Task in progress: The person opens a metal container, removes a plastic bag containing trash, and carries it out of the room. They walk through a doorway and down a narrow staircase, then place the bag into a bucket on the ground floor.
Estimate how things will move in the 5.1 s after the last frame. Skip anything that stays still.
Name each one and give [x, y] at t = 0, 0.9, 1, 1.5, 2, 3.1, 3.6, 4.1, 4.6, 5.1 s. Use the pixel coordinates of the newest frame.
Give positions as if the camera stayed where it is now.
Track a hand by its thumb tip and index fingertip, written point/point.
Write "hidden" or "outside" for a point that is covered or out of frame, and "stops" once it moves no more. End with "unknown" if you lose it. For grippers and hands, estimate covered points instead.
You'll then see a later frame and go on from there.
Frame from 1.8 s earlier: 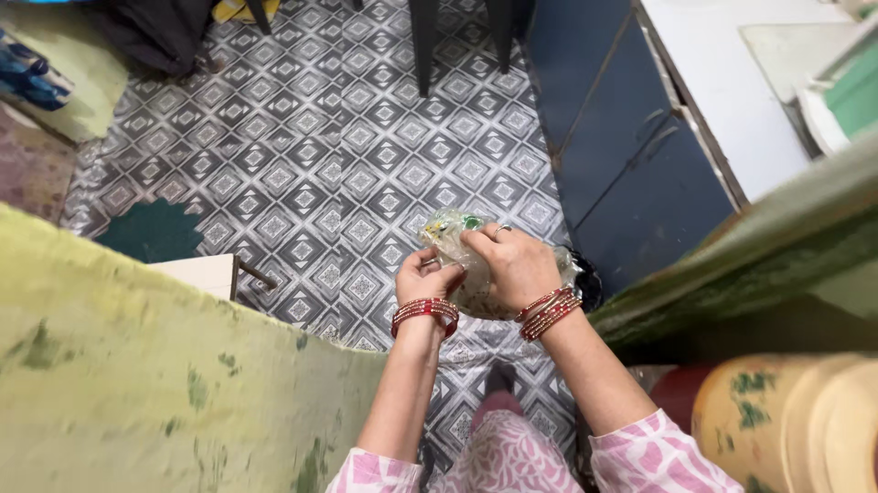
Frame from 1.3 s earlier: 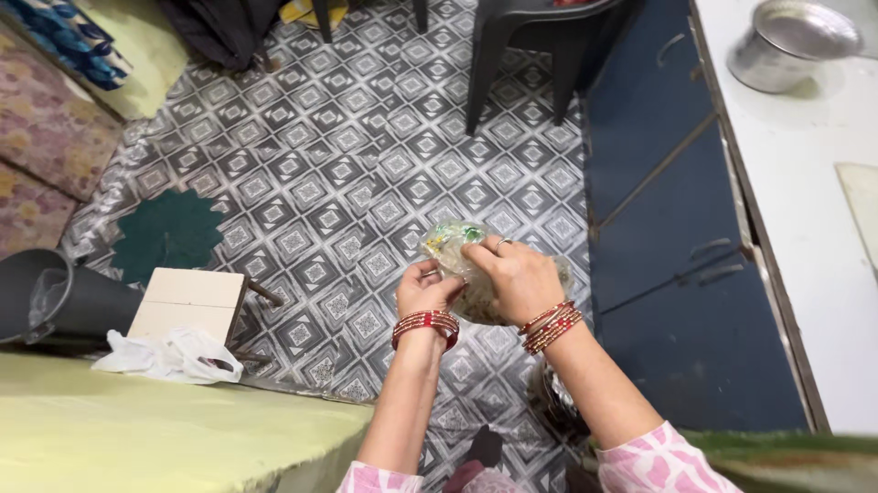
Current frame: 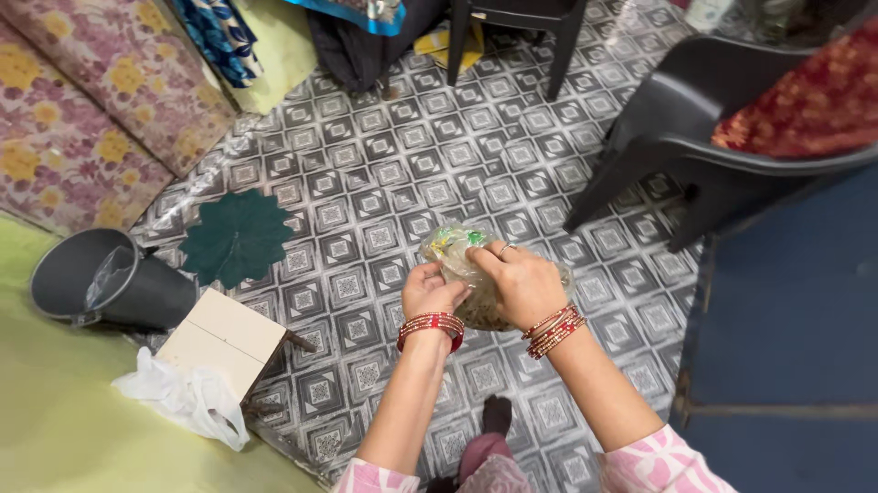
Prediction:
clear plastic bag of trash: [476, 281] [386, 148] [366, 137] [293, 85] [247, 28] [124, 5] outside outside outside outside
left hand: [461, 282]/[441, 263] [376, 162]/[353, 153] [359, 147]/[334, 141] [293, 102]/[271, 98] [248, 46]/[223, 49] [134, 33]/[109, 34] [89, 7]/[63, 8] outside outside outside
right hand: [493, 284]/[471, 254] [396, 143]/[370, 118] [379, 131]/[350, 105] [310, 67]/[274, 45] [263, 12]/outside outside outside outside outside outside

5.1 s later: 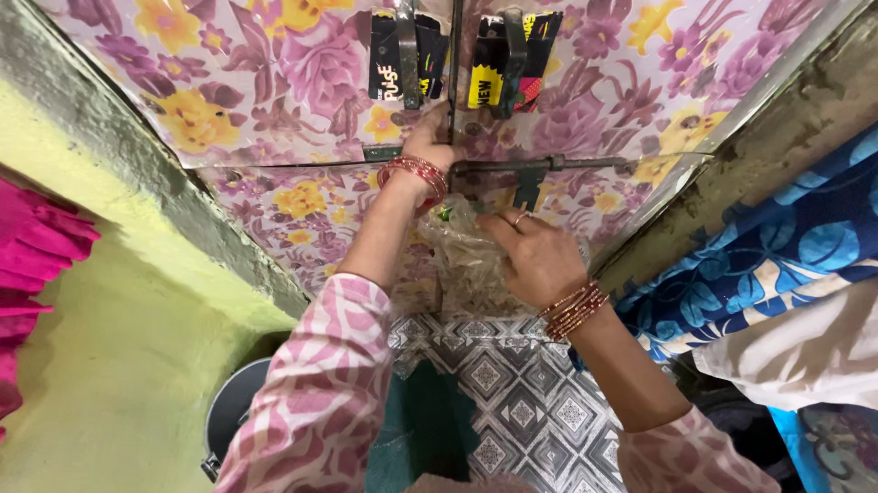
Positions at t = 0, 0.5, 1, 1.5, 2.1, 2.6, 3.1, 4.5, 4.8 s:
clear plastic bag of trash: [476, 260] [473, 248] [462, 272] [467, 355] [511, 387] [559, 333] [575, 265] [558, 130] [549, 105]
floral door panel with sliding bolt: [576, 164] [576, 164] [575, 169] [591, 190] [711, 236] [732, 275] [713, 276] stops
left hand: [463, 152]/[446, 101] [445, 142]/[447, 89] [445, 188]/[456, 121] [459, 259]/[486, 201] [503, 386]/[518, 299] [520, 312]/[535, 256] [545, 246]/[560, 206] [535, 124]/[541, 92] [526, 108]/[525, 73]
right hand: [509, 261]/[485, 217] [505, 240]/[480, 199] [489, 256]/[457, 225] [490, 343]/[458, 310] [523, 377]/[518, 325] [587, 317]/[559, 285] [603, 262]/[575, 230] [569, 126]/[556, 99] [561, 92]/[543, 76]

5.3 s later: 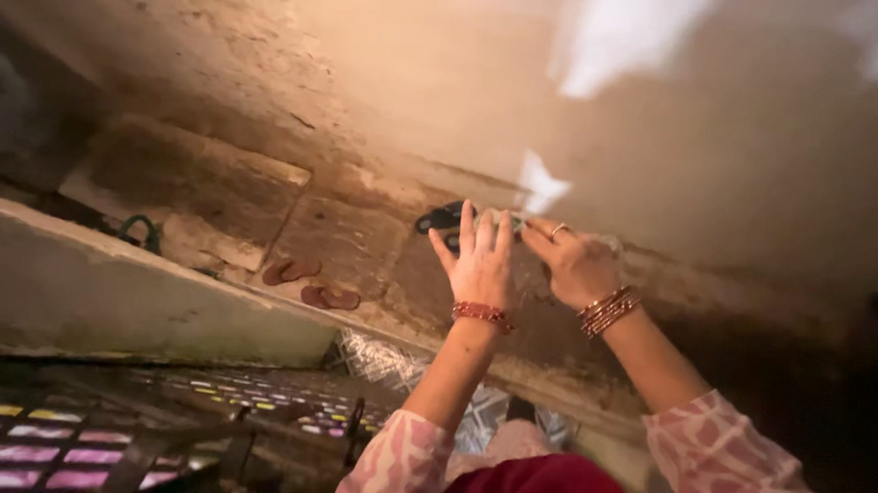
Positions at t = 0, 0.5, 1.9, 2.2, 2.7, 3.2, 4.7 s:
clear plastic bag of trash: [528, 253] [453, 195] [413, 156] [390, 152] [327, 141] [279, 116] [131, 116]
left hand: [504, 267]/[502, 217] [441, 212]/[426, 169] [418, 178]/[388, 149] [385, 170]/[363, 142] [328, 161]/[302, 132] [281, 133]/[256, 109] [134, 136]/[100, 113]
right hand: [552, 252]/[524, 231] [469, 189]/[441, 172] [427, 150]/[398, 143] [402, 145]/[376, 140] [338, 133]/[312, 128] [292, 110]/[265, 105] [136, 115]/[112, 107]

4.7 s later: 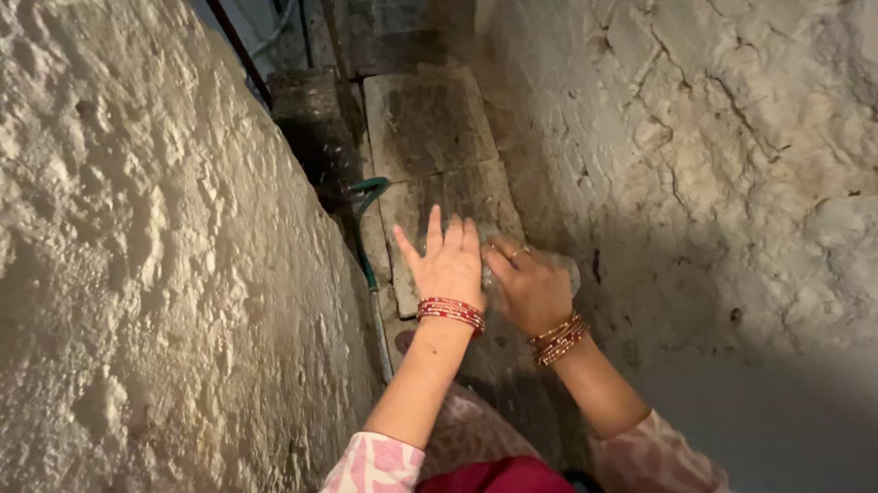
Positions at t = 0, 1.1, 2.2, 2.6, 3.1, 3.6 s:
clear plastic bag of trash: [491, 268] [511, 205] [497, 70] [509, 6] outside outside
left hand: [464, 278]/[464, 222] [487, 223]/[483, 165] [482, 95]/[481, 68] [506, 27]/[496, 3] outside outside
right hand: [498, 280]/[487, 252] [527, 209]/[507, 186] [510, 63]/[497, 46] [524, 7]/outside outside outside

